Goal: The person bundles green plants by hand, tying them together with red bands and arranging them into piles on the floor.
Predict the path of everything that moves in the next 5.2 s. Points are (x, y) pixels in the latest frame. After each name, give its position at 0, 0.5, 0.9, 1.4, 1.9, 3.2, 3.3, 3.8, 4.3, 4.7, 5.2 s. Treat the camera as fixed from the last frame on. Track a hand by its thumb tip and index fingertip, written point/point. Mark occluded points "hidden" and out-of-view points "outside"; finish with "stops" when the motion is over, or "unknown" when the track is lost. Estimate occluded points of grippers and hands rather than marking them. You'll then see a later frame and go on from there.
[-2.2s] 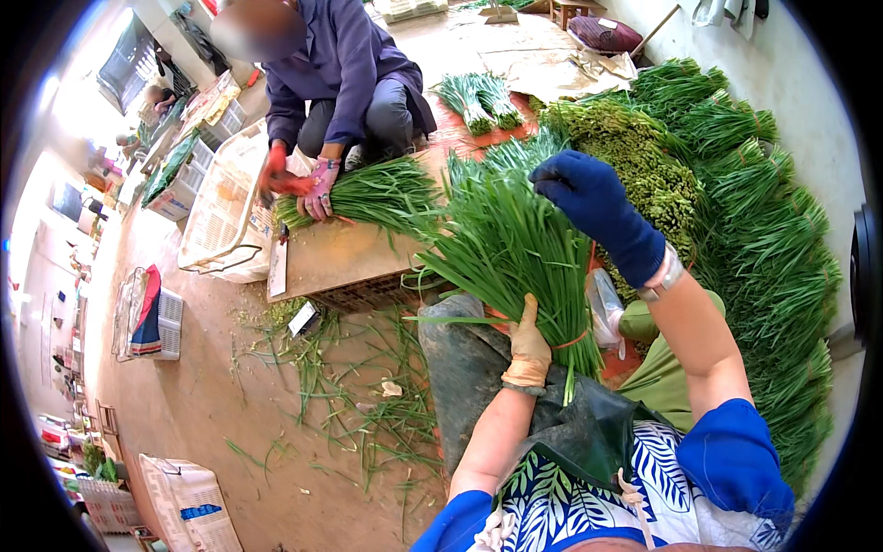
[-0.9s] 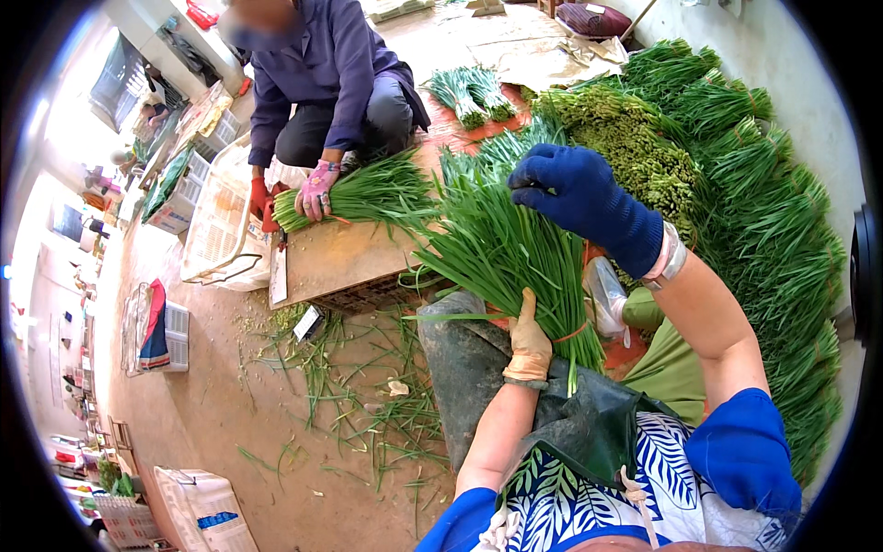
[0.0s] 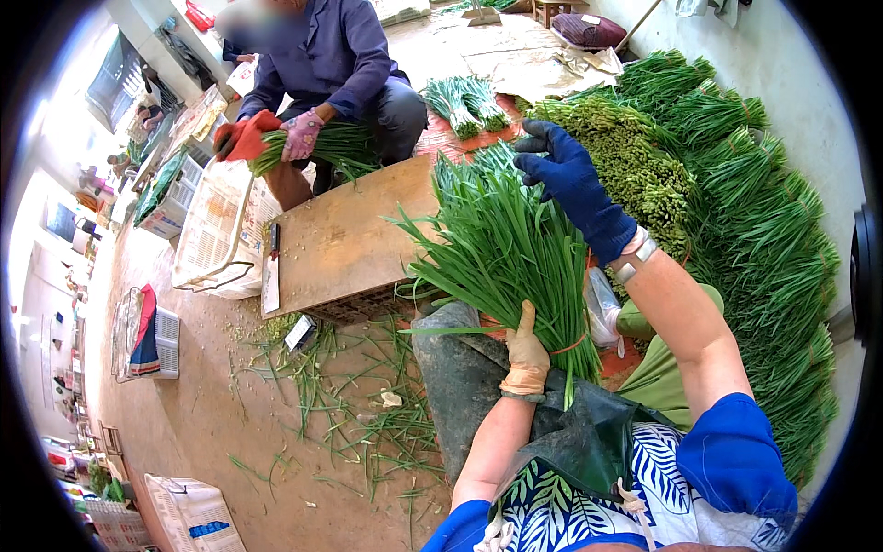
bundle of green chives with red band: (521, 265) (523, 269) (518, 267) (526, 270) (516, 268) (515, 271) (514, 271) (510, 272) (573, 221) (525, 273) (503, 251)
left hand: (524, 302)/(526, 295) (524, 304)/(526, 292) (520, 306)/(527, 294) (549, 310)/(541, 292) (547, 302)/(538, 291) (542, 301)/(530, 290) (543, 302)/(530, 290) (520, 297)/(524, 289) (473, 291)/(499, 267) (503, 283)/(552, 260) (510, 279)/(520, 266)
right hand: (520, 157)/(522, 132) (521, 220)/(517, 220) (541, 234)/(533, 209) (513, 276)/(515, 210) (515, 230)/(509, 175) (561, 310)/(565, 293) (557, 307)/(560, 291) (577, 275)/(587, 219) (614, 255)/(581, 269) (590, 279)/(557, 299) (512, 263)/(533, 193)

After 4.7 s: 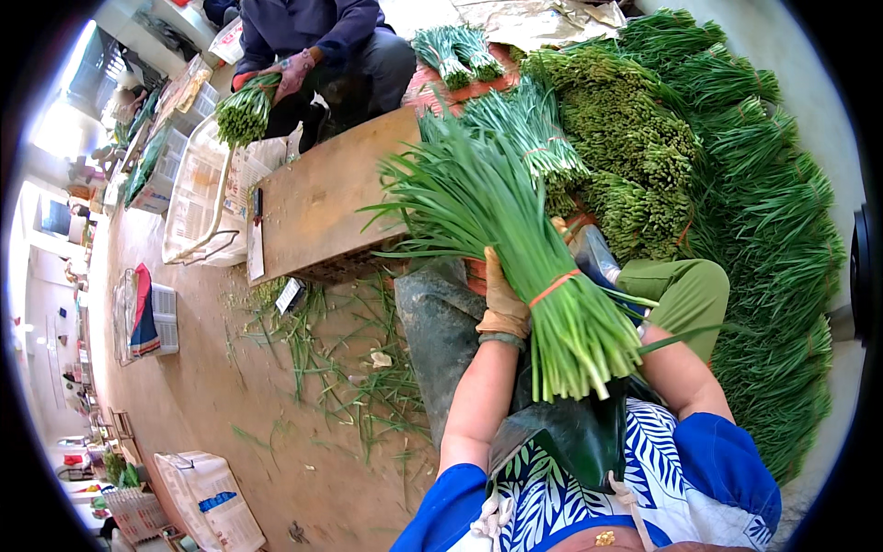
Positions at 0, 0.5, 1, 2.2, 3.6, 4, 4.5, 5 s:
bundle of green chives with red band: (508, 235) (486, 210) (527, 219) (524, 215) (515, 205) (507, 214) stops
left hand: (482, 246)/(539, 220) (493, 239)/(506, 225) (504, 250)/(513, 238) (526, 255)/(525, 246) (522, 250)/(515, 240) stops
right hand: (581, 243)/(544, 264) (493, 224)/(517, 147) (566, 196)/(565, 179) (576, 148)/(577, 113) (509, 235)/(480, 204) (520, 224)/(487, 187) (509, 238)/(489, 215) (522, 269)/(515, 259)

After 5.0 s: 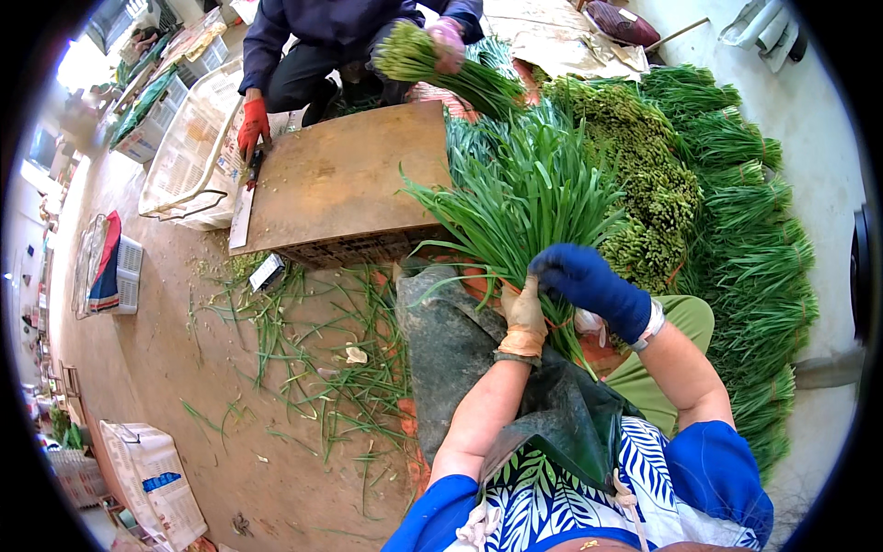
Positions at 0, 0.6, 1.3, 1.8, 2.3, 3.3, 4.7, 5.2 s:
bundle of green chives with red band: (531, 228) (525, 233) (519, 217) (503, 224) (527, 226) (515, 238) (526, 227) (511, 229)
left hand: (532, 268)/(522, 256) (532, 266)/(526, 259) (525, 254)/(494, 225) (511, 249)/(506, 237) (509, 252)/(509, 243) (496, 255)/(508, 248) (502, 251)/(506, 242) (493, 251)/(507, 244)
right hand: (543, 282)/(537, 272) (534, 239)/(529, 230) (558, 282)/(559, 233) (541, 243)/(559, 194) (589, 218)/(591, 190) (648, 197)/(652, 183) (583, 216)/(581, 207) (579, 287)/(582, 240)

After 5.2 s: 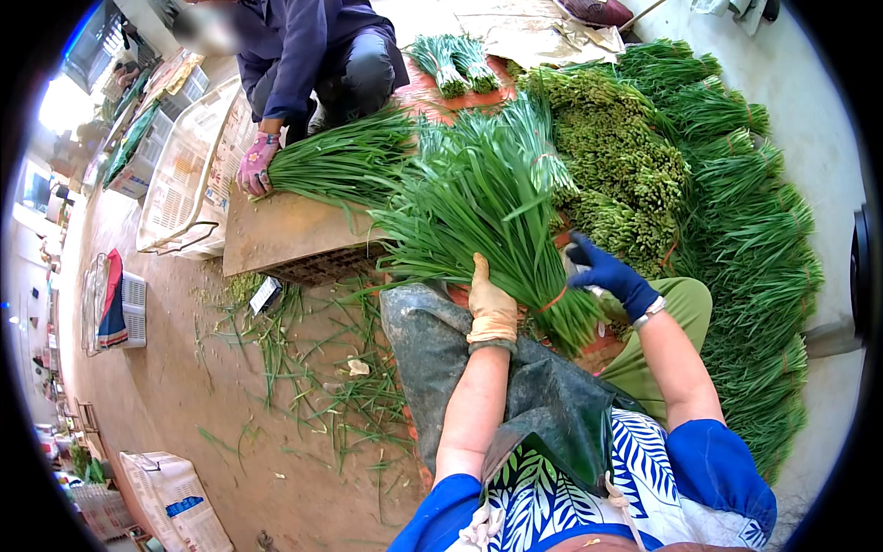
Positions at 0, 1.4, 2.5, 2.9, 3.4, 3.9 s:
bundle of green chives with red band: (497, 228) (507, 167) (497, 163) stops
bundle of green chives with red band: hidden hidden (693, 176) (657, 144) (683, 156) (713, 128)
left hand: (475, 254)/(490, 245) (480, 256)/(476, 246) (469, 258)/(467, 249) (468, 270)/(460, 262) (477, 274)/(470, 265) (607, 200)/(641, 198)
right hand: (566, 280)/(566, 232) (478, 186)/(499, 169) (683, 206)/(697, 191) (668, 179)/(658, 144) (682, 179)/(681, 152) (725, 196)/(758, 155)

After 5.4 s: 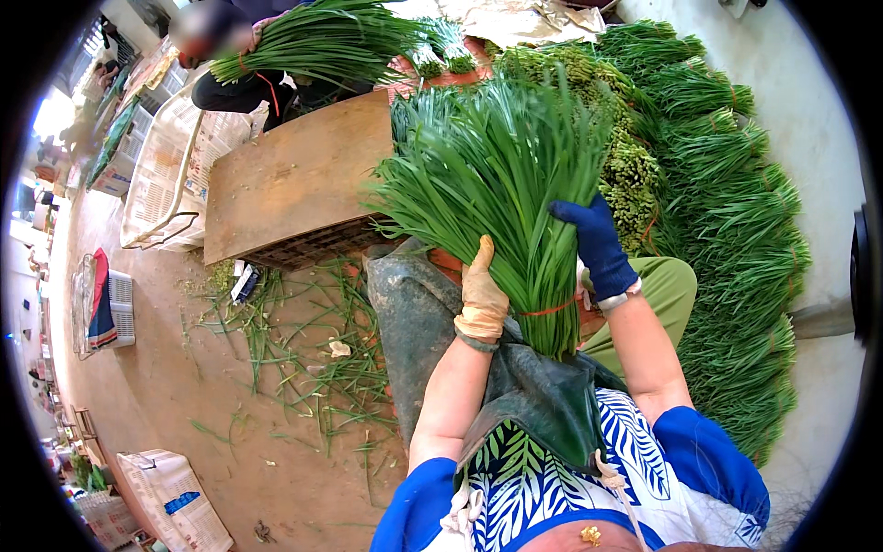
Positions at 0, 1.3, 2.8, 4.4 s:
bundle of green chives with red band: (521, 207) (516, 211) (540, 167) (452, 221)
left hand: (488, 237)/(497, 226) (516, 234)/(515, 225) (444, 218)/(477, 215) (445, 223)/(460, 215)
right hand: (556, 206)/(555, 182) (521, 215)/(505, 203) (595, 216)/(551, 221) (644, 331)/(646, 328)

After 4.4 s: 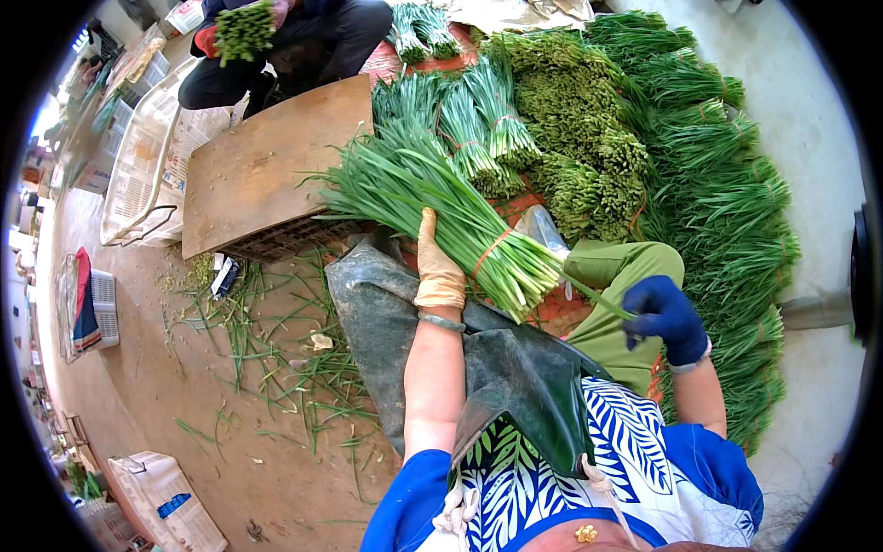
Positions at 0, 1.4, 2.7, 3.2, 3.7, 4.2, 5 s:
bundle of green chives with red band: (435, 207) (401, 206) (400, 199) (463, 203) (488, 195) (500, 200) (501, 199)
left hand: (427, 209)/(443, 201) (380, 211)/(403, 190) (399, 207)/(413, 191) (458, 221)/(460, 204) (470, 222)/(477, 207) (497, 229)/(495, 213) (488, 228)/(501, 218)
right hand: (636, 323)/(639, 320) (560, 272)/(564, 263) (566, 317)/(561, 295) (497, 180)/(507, 145) (536, 177)/(552, 144) (501, 162)/(473, 138) (484, 167)/(508, 100)

